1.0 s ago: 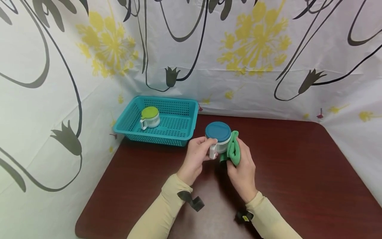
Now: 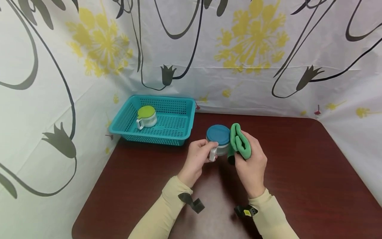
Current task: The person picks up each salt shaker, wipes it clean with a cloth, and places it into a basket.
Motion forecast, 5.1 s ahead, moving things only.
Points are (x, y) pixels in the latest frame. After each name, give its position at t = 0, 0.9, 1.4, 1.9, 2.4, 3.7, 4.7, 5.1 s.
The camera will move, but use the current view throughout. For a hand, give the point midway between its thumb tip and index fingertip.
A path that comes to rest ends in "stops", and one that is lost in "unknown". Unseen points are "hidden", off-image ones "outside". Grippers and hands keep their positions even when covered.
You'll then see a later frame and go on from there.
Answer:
salt shaker with blue lid: (218, 140) (221, 141) (222, 142) (221, 144) (224, 149) (223, 150) (226, 158) (227, 158)
folded green cloth: (238, 142) (238, 151) (238, 153) (240, 153) (247, 143) (242, 155) (245, 146) (245, 147)
left hand: (219, 147) (219, 147) (220, 147) (219, 149) (221, 152) (221, 153) (223, 159) (222, 160)
right hand: (243, 140) (240, 146) (239, 149) (241, 149) (248, 140) (240, 151) (244, 144) (244, 146)

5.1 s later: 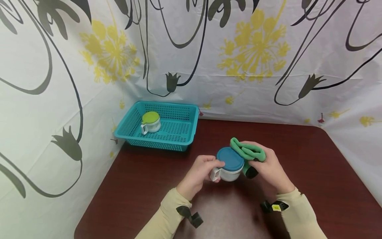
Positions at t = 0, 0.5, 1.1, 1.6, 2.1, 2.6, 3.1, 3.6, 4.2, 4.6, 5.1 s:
salt shaker with blue lid: (229, 164) (230, 164) (229, 164) (230, 169) (231, 171) (231, 170) (230, 170) (233, 174) stops
folded green cloth: (248, 153) (248, 162) (248, 162) (247, 148) (241, 149) (244, 158) (245, 157) (238, 149) (238, 149) (237, 155) (237, 155)
right hand: (246, 152) (240, 159) (243, 159) (248, 147) (243, 151) (233, 159) (234, 158) (239, 150) (239, 152) (229, 161) (228, 162)

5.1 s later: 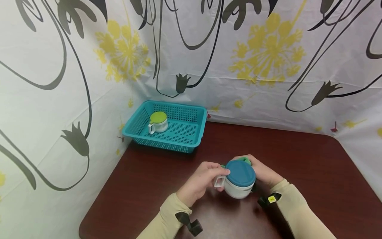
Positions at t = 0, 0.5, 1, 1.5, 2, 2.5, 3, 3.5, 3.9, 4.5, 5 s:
salt shaker with blue lid: (240, 179) (241, 182) (242, 184) (241, 183) (236, 176) (229, 164) (223, 153) (221, 147) (220, 148) stops
folded green cloth: (244, 161) (237, 158) (239, 155) (236, 158) (248, 189) (245, 169) (239, 161) (233, 166) (225, 176) (227, 175) (240, 162)
left hand: (231, 174) (232, 177) (235, 177) (231, 175) (226, 171) (220, 162) (215, 154) (213, 149) (213, 150) (215, 153) (215, 154)
right hand: (235, 168) (238, 161) (238, 157) (237, 166) (235, 171) (241, 163) (242, 153) (242, 161) (235, 172) (238, 169) (248, 158)

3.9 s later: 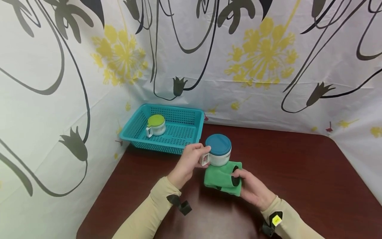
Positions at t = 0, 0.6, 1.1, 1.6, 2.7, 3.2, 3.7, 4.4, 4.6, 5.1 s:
salt shaker with blue lid: (218, 150) (217, 151) (218, 152) (219, 150) (217, 155) (218, 154) (223, 157) (225, 155) stops
folded green cloth: (223, 178) (226, 177) (238, 163) (229, 172) (220, 178) (242, 159) (234, 172) (214, 183) (215, 183) (223, 180)
left hand: (211, 152) (213, 155) (213, 156) (214, 154) (211, 157) (212, 157) (217, 158) stops
right hand: (233, 174) (236, 171) (245, 159) (233, 165) (228, 169) (248, 156) (237, 162) (223, 171) (225, 170) (231, 167)

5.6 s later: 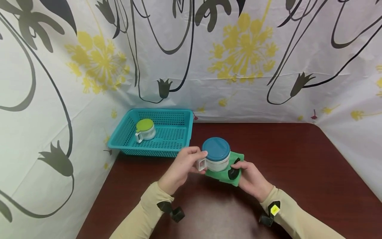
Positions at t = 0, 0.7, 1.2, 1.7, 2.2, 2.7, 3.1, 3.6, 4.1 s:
salt shaker with blue lid: (216, 154) (208, 144) (194, 130) (175, 122) (169, 124) (165, 129) stops
folded green cloth: (227, 170) (242, 158) (259, 158) (273, 165) (280, 166) (291, 165) (298, 168) (301, 170) (302, 171)
left hand: (208, 157) (201, 147) (187, 134) (171, 122) (166, 124) (163, 128) (160, 130) stops
right hand: (232, 160) (251, 153) (266, 153) (278, 159) (284, 163) (297, 166) (305, 168) (303, 173) (295, 177)

